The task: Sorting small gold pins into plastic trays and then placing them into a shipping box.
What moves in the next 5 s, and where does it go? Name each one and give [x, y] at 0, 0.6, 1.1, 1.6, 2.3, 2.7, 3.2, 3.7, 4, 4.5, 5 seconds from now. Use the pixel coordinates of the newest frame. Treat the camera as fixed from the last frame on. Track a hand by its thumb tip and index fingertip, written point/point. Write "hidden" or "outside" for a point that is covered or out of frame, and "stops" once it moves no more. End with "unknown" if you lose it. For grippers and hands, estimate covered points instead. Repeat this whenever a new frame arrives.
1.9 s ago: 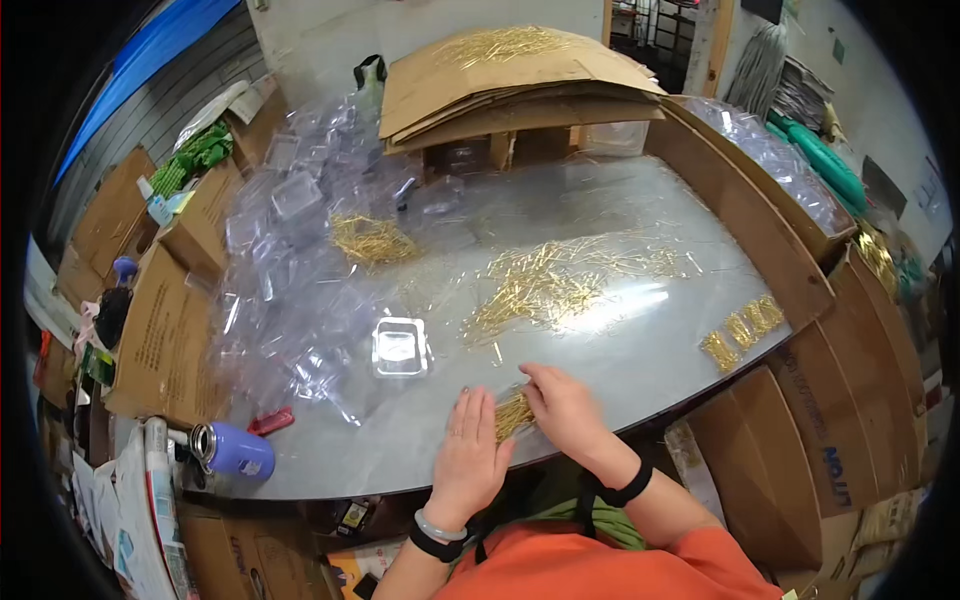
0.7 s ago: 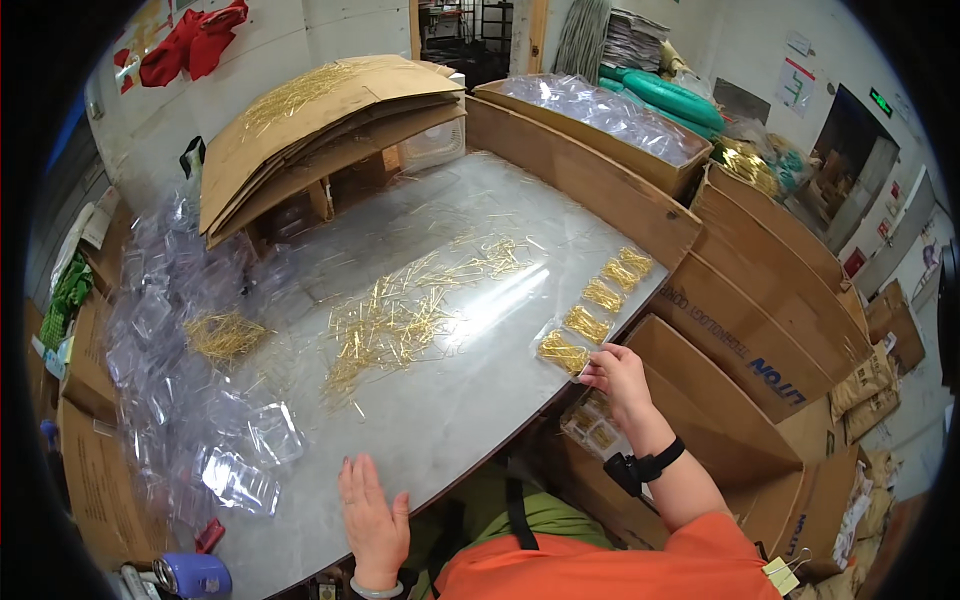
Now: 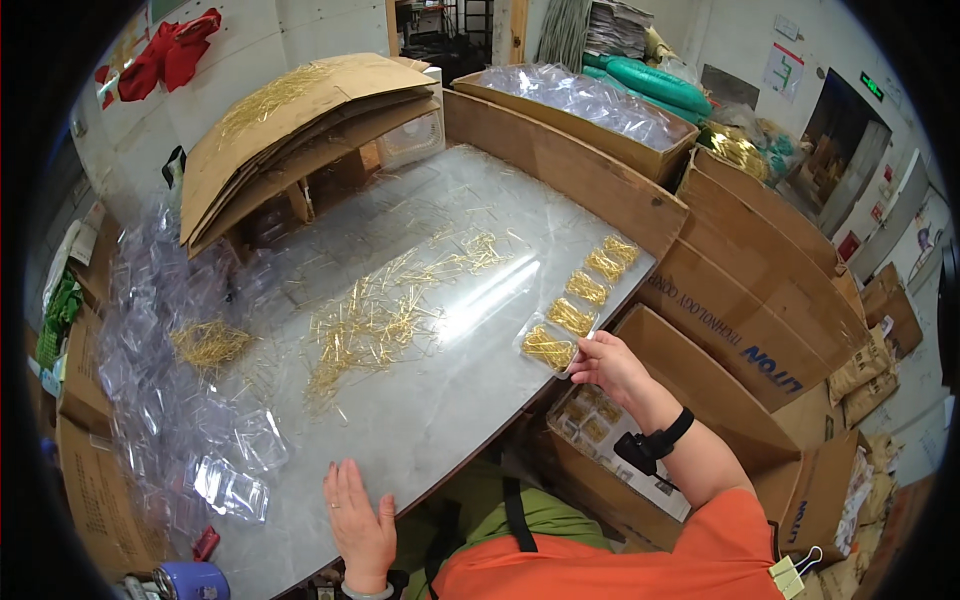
clear tray filled with gold pins: [547, 348] [564, 374] [624, 437] [610, 462] [609, 460] [619, 446] stops
clear tray filled with gold pins: [570, 316] [583, 331] [642, 410] [625, 441] [623, 440] [632, 428] stops
clear tray filled with gold pins: [586, 288] [586, 288] [586, 288] [586, 288] [586, 288] [586, 288] [584, 288] [624, 347] [640, 435] [609, 509] [604, 512]
clear tray filled with gold pins: [605, 265] [605, 265] [605, 265] [605, 265] [605, 265] [605, 265] [605, 265] [635, 313] [655, 409] [623, 489] [619, 492]
left hand: [388, 498]/[348, 464] [374, 498]/[338, 465] [343, 501]/[314, 470] [319, 505]/[290, 476] [330, 506]/[302, 478] [352, 502]/[320, 476] [369, 499]/[335, 472] [361, 497]/[328, 472] [333, 500]/[309, 473] [315, 498]/[292, 471] [317, 497]/[295, 471]
right hand: [578, 337]/[578, 346] [598, 358]/[597, 365] [645, 433]/[644, 438] [627, 457]/[626, 461] [625, 457]/[627, 463] [653, 355]/[646, 358] [606, 285]/[604, 296] [646, 342]/[644, 350] [656, 437]/[654, 442] [623, 509]/[620, 514] [619, 512]/[616, 519]

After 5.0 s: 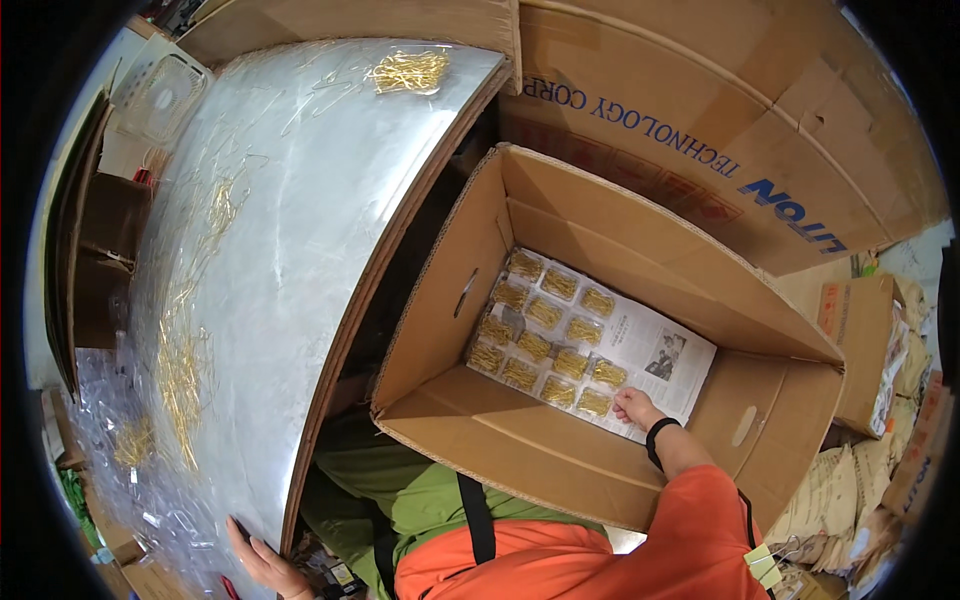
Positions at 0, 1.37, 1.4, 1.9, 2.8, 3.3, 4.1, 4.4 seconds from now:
bunch of gold pins: hidden [211, 458] [212, 464] [216, 442] [240, 450] [235, 448] [246, 475] [246, 480]
left hand: [247, 538]/[226, 520] [287, 515]/[241, 509] [288, 514]/[241, 508] [288, 514]/[237, 510] [288, 512]/[250, 496] [286, 514]/[253, 498] [287, 510]/[244, 502] [283, 532]/[240, 511]
right hand: [615, 395]/[614, 402] [226, 445]/[213, 440] [229, 453]/[213, 447] [240, 459]/[208, 416] [220, 430]/[209, 422] [208, 436]/[182, 406] [265, 496]/[239, 480] [262, 496]/[235, 477]

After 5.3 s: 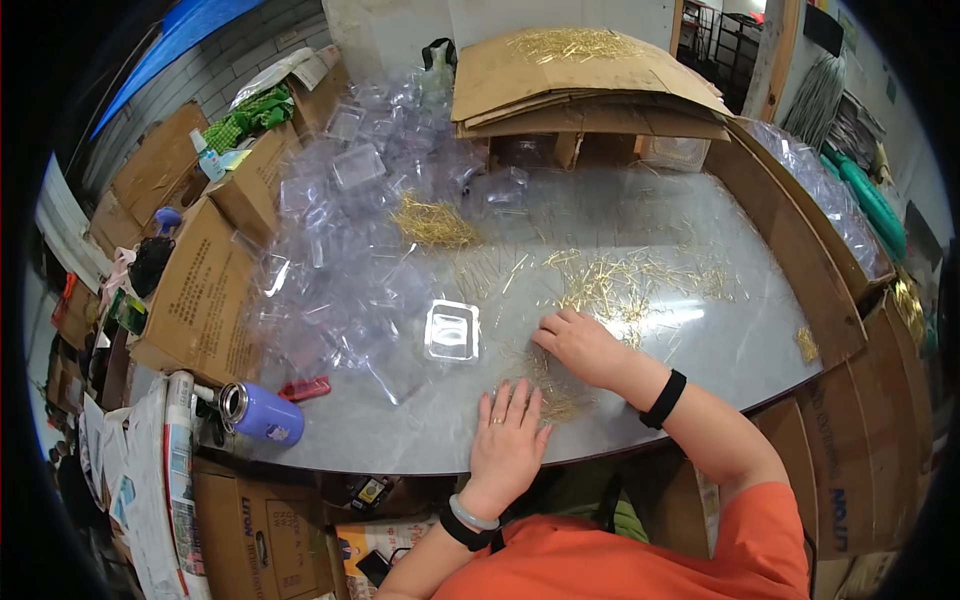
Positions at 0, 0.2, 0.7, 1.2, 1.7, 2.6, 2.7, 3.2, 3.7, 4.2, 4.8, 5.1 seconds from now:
bunch of gold pins: [554, 399] [549, 397] [550, 400] [549, 408] [543, 422] [543, 424] [538, 424] [543, 420] [525, 426] [513, 424] stops
left hand: [547, 431]/[536, 391] [546, 428]/[528, 390] [546, 430]/[531, 390] [548, 437]/[523, 389] [543, 441]/[524, 392] [540, 445]/[538, 401] [539, 443]/[530, 398] [536, 439]/[530, 402] [525, 452]/[508, 379] [499, 455]/[481, 429] [491, 440]/[506, 404] [493, 443]/[510, 406]
right hand: [556, 352]/[542, 340] [548, 360]/[546, 347] [564, 350]/[560, 343] [571, 420]/[560, 386] [555, 424]/[560, 395] [555, 434]/[546, 394] [558, 429]/[542, 397] [554, 439]/[547, 387] [548, 440]/[532, 403] [535, 442]/[525, 409] [541, 437]/[526, 411] [542, 441]/[526, 419]

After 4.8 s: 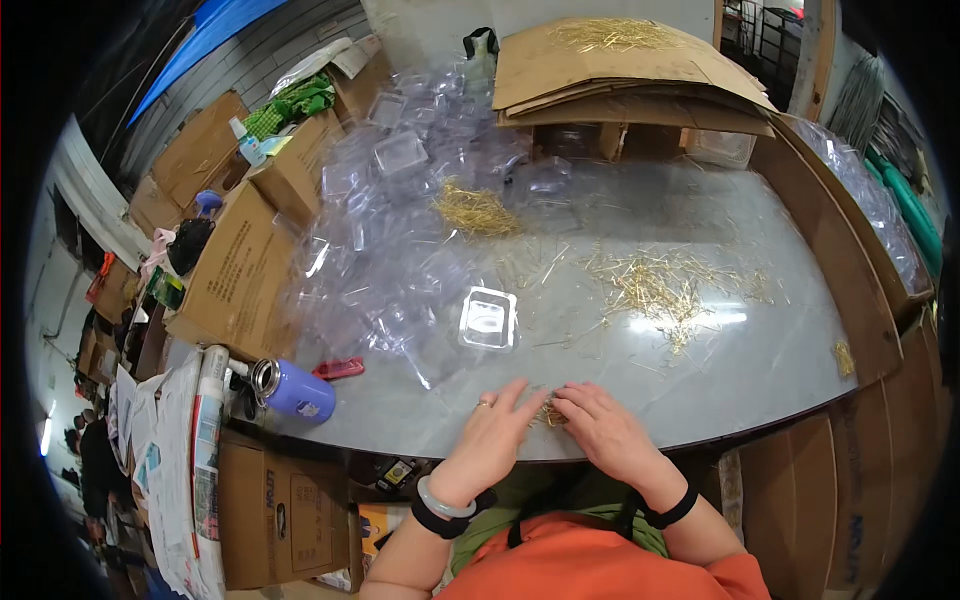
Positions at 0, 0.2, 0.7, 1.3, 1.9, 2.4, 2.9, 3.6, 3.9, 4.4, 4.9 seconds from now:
clear plastic tray: [487, 318] [487, 318] [487, 318] [487, 318] [487, 318] [487, 318] [487, 318] [487, 318] [487, 353] [540, 517] [545, 498]
bunch of gold pins: [549, 414] [544, 419] [549, 416] [559, 417] [595, 412] [581, 419] [572, 419] [561, 418] [570, 411] [570, 415] [543, 498]
left hand: [520, 430]/[537, 395] [522, 433]/[541, 397] [536, 432]/[534, 406] [565, 436]/[554, 399] [581, 433]/[584, 390] [576, 434]/[573, 376] [569, 425]/[575, 382] [474, 344]/[485, 361] [467, 374]/[478, 382] [509, 506]/[523, 512] [528, 493]/[532, 501]
right hand: [570, 430]/[557, 403] [571, 435]/[556, 411] [574, 427]/[563, 402] [570, 439]/[566, 396] [614, 413]/[613, 374] [569, 440]/[578, 409] [593, 426]/[583, 398] [592, 432]/[580, 404] [598, 424]/[588, 399] [601, 430]/[585, 403] [572, 507]/[555, 484]

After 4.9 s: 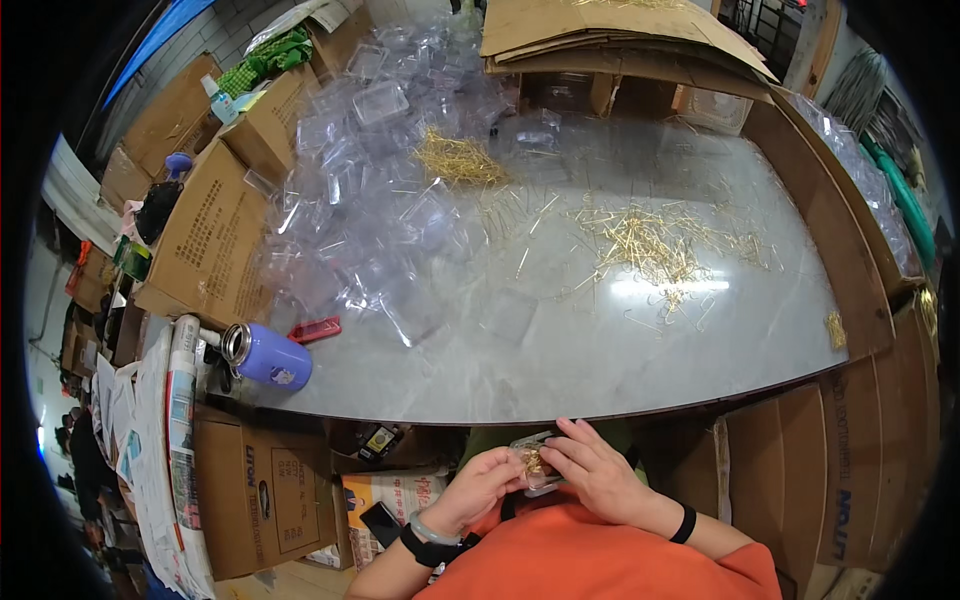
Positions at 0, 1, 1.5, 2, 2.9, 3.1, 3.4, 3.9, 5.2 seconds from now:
clear plastic tray: [537, 463] [539, 401] [543, 404] [563, 389] [543, 385] [545, 376] [559, 379] [521, 360] [502, 354]
bunch of gold pins: [534, 463] [541, 399] [546, 403] [567, 381] [538, 385] [542, 377] [557, 378] [514, 354] [505, 353]
bunch of gold pins: hidden hidden hidden hidden hidden hidden hidden [606, 247] [669, 315]
left hand: [517, 458]/[522, 467] [511, 399]/[512, 374] [520, 400]/[526, 388] [551, 416]/[545, 372] [534, 428]/[515, 358] [528, 424]/[507, 353] [560, 418]/[553, 364] [535, 401]/[527, 360] [589, 419]/[586, 376]
right hand: [565, 472]/[547, 448] [559, 406]/[555, 394] [563, 400]/[557, 384] [579, 418]/[580, 384] [565, 407]/[560, 368] [556, 405]/[555, 362] [613, 338]/[610, 299] [632, 257]/[610, 241] [622, 345]/[643, 300]

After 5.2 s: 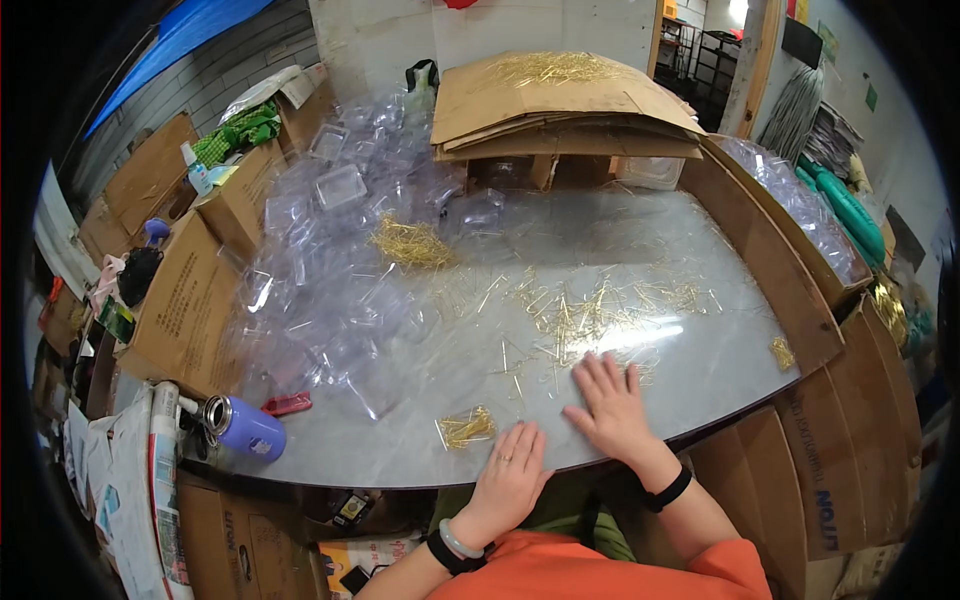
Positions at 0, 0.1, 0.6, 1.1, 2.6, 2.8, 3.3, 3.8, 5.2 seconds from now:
bunch of gold pins: [612, 372] [608, 372] [565, 393] [578, 385] [568, 412] [563, 420] stops
left hand: [547, 473]/[539, 436] [555, 472]/[537, 427] [564, 475]/[530, 420] [565, 471]/[530, 417] [560, 443]/[554, 409] [557, 447]/[555, 418] [557, 445]/[548, 413] [554, 444]/[548, 415] [566, 453]/[549, 412]
right hand: [571, 404]/[587, 362] [561, 417]/[574, 373] [548, 425]/[560, 384] [559, 411]/[571, 374] [590, 398]/[572, 389] [584, 382]/[567, 365] [588, 399]/[562, 384] [596, 377]/[584, 358] [582, 433]/[584, 425]

